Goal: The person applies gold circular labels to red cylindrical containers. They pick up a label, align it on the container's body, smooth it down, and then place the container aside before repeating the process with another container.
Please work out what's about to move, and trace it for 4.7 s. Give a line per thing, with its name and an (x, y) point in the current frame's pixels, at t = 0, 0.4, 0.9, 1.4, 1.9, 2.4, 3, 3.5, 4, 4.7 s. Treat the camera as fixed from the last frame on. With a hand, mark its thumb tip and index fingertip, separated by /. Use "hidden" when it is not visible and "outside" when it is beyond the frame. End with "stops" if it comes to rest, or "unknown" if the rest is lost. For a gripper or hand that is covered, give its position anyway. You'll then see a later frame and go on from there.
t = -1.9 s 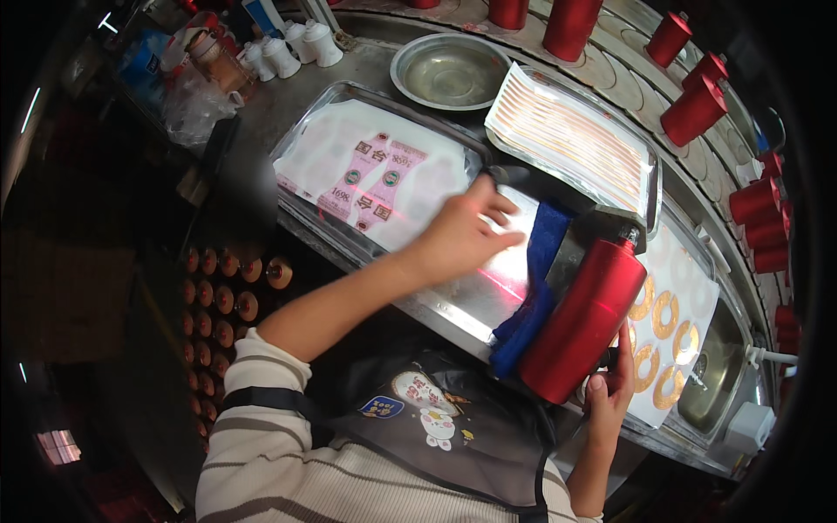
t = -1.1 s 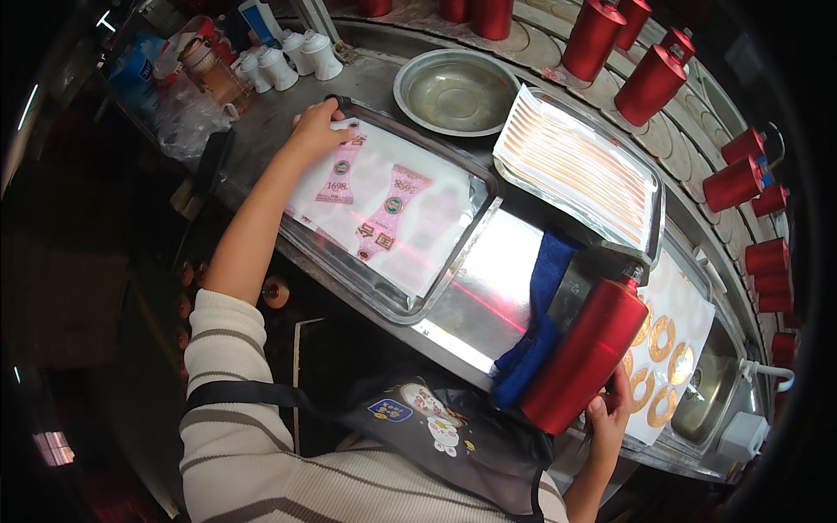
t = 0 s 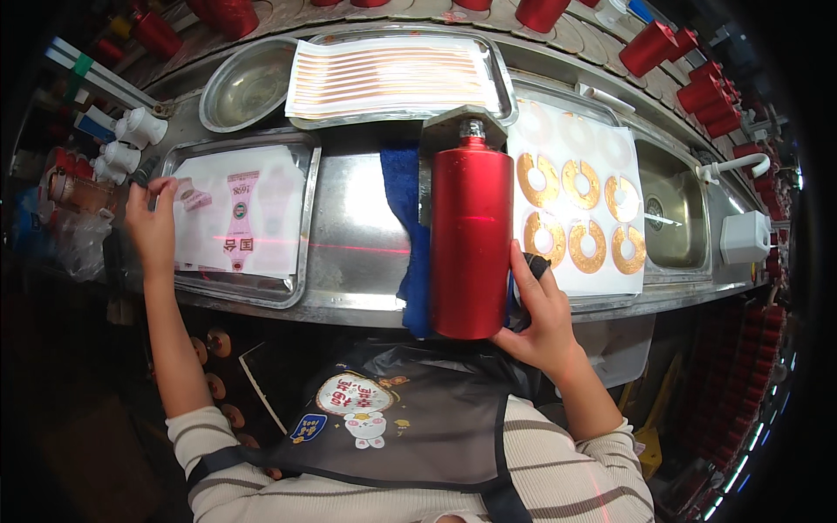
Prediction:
red cylindrical bottle: (471, 235) (458, 233) (444, 244) (450, 241) (455, 240) (452, 242) (453, 244) (458, 242) (462, 240) (459, 235)
pink decal with gold lettering: (192, 196) (335, 338) (454, 257) (456, 256) (460, 256) (458, 255) (461, 255) (463, 254) (467, 252) (468, 249)
left hand: (169, 184)/(164, 183) (342, 330)/(340, 265) (449, 177)/(451, 156) (455, 320)/(438, 228) (449, 325)/(430, 231) (451, 314)/(441, 220) (448, 322)/(442, 225) (454, 319)/(443, 219) (457, 309)/(446, 211) (449, 305)/(443, 204)
right hand: (489, 324)/(511, 242) (484, 318)/(497, 236) (449, 303)/(453, 239) (453, 311)/(463, 227) (460, 303)/(468, 218) (457, 296)/(466, 206) (454, 295)/(466, 204) (457, 286)/(470, 196) (465, 277)/(473, 194) (481, 310)/(483, 218)

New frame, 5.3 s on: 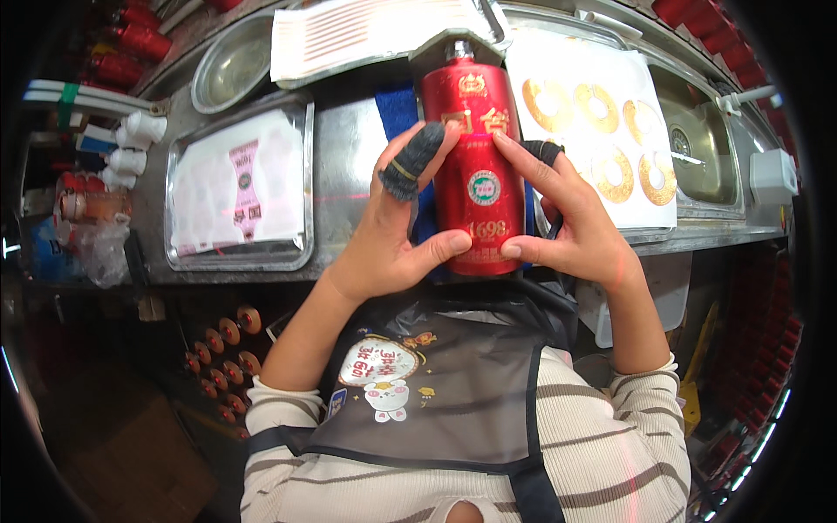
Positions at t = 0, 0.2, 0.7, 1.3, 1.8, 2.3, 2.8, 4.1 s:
dark blue squeegee: hidden (595, 204) (491, 136) (504, 110) (501, 203) (557, 247) (529, 254) (552, 123)
left hand: (467, 242)/(447, 130) (478, 257)/(413, 132) (497, 280)/(429, 155) (499, 275)/(432, 149) (451, 264)/(424, 169) (494, 280)/(481, 228) (477, 288)/(456, 240) (486, 223)/(475, 172)
right hand: (509, 250)/(502, 138) (589, 135)/(576, 115) (484, 133)/(468, 98) (505, 108)/(503, 77) (510, 222)/(499, 207) (557, 234)/(573, 226) (520, 238)/(545, 229) (547, 99)/(562, 94)

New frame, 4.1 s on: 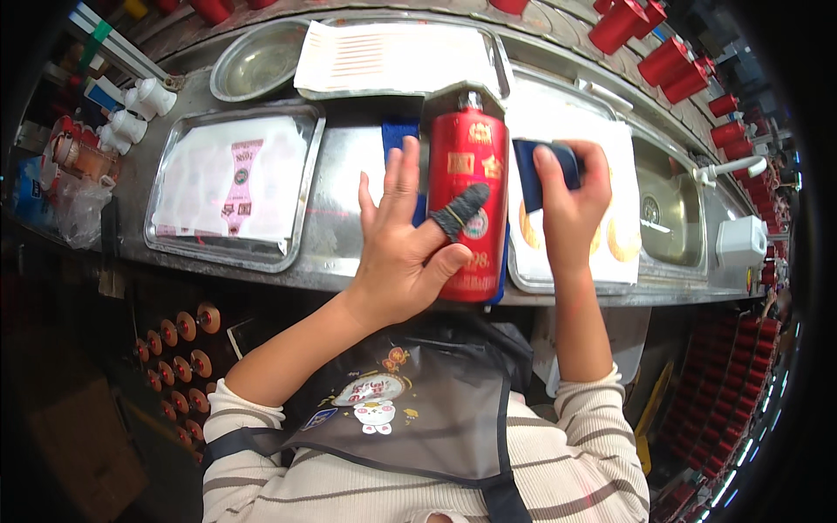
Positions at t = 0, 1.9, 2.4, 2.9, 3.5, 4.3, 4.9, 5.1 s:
thin gold strip label: hidden hidden hidden hidden hidden (496, 293) (467, 282) (466, 282)
dark blue squeegee: (541, 173) (441, 339) (530, 297) (536, 264) (544, 235) (535, 288) (525, 334) (523, 339)
left hand: (472, 252)/(465, 208) (410, 298)/(417, 250) (438, 299)/(433, 245) (348, 132)/(340, 121) (301, 37)/(293, 30) (458, 279)/(446, 219) (426, 276)/(419, 274) (425, 275)/(417, 271)
right hand: (541, 150)/(554, 148) (460, 336)/(453, 323) (523, 278)/(537, 281) (531, 253)/(541, 255) (551, 217)/(549, 212) (541, 294)/(545, 301) (504, 278)/(512, 284) (500, 277)/(508, 284)

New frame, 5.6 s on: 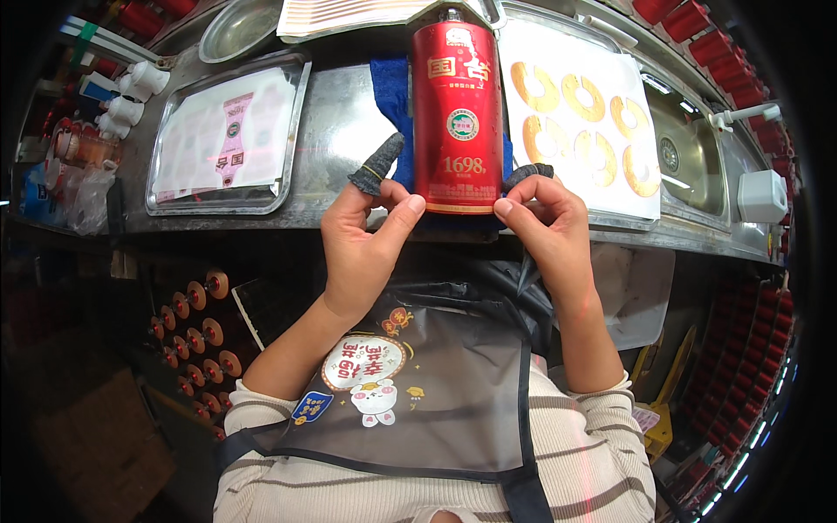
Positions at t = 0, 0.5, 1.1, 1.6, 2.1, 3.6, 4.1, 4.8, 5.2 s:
pink decal with gold lettering: (462, 112) (462, 112) (462, 112) (460, 116) (458, 118) (446, 119) (454, 117) (456, 117) (447, 98)
left hand: (418, 203)/(408, 196) (416, 201)/(407, 202) (393, 197)/(391, 167) (443, 205)/(416, 138) (439, 203)/(418, 141) (448, 258)/(435, 210) (440, 255)/(420, 229) (459, 257)/(465, 215) (470, 209)/(461, 161)
right hand: (496, 203)/(506, 212) (495, 202)/(504, 210) (518, 200)/(516, 200) (485, 204)/(509, 183) (492, 201)/(508, 183) (499, 204)/(515, 181) (505, 204)/(522, 182) (496, 200)/(507, 182) (506, 218)/(505, 192)

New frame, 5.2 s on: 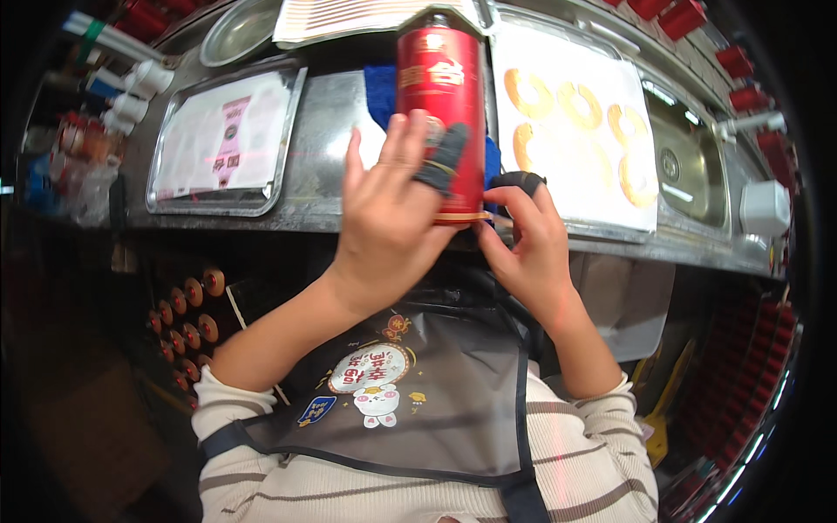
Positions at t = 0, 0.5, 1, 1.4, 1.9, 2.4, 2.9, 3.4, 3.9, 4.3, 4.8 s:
pink decal with gold lettering: (432, 105) (412, 125) (418, 122) hidden hidden hidden hidden hidden hidden hidden hidden
dark blue squeegee: hidden hidden hidden hidden (553, 294) (552, 288) (533, 288) (540, 285) (538, 289) (535, 298) (533, 294)
left hand: (458, 215)/(450, 168) (409, 256)/(411, 221) (462, 227)/(466, 210) (407, 252)/(396, 217) (410, 253)/(404, 221) (417, 248)/(434, 214) (453, 227)/(450, 164) (416, 252)/(416, 220) (449, 223)/(459, 172) (410, 255)/(399, 222) (411, 245)/(429, 201)
right hand: (496, 226)/(495, 199) (500, 228)/(516, 226) (495, 226)/(504, 224) (501, 231)/(510, 233) (520, 219)/(525, 227) (519, 216)/(524, 225) (499, 223)/(504, 226) (509, 220)/(513, 225) (500, 218)/(499, 220) (502, 223)/(508, 228) (506, 221)/(511, 228)

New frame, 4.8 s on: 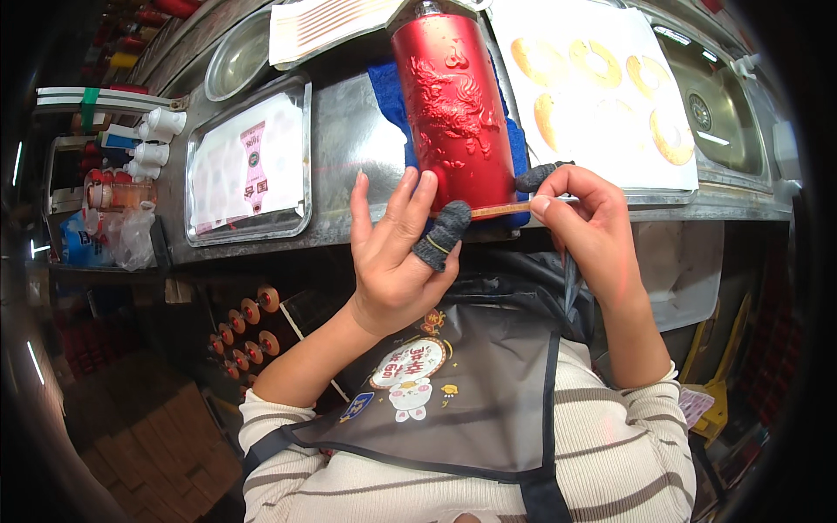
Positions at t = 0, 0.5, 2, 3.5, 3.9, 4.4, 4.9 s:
thin gold strip label: (493, 211) (485, 212) (482, 216) (481, 214) (496, 205) (477, 213) (474, 212)
dark blue squeegee: (570, 277) hidden hidden (504, 284) (540, 270) hidden hidden
left hand: (442, 243)/(449, 197) (473, 214)/(467, 155) (444, 240)/(422, 200) (443, 236)/(453, 213) (482, 233)/(484, 208) (480, 203)/(456, 115) (464, 208)/(428, 150)
right hand: (532, 204)/(539, 210) (516, 209)/(520, 209) (454, 216)/(502, 162) (491, 202)/(500, 164) (543, 203)/(535, 173) (517, 251)/(509, 229) (521, 247)/(518, 224)

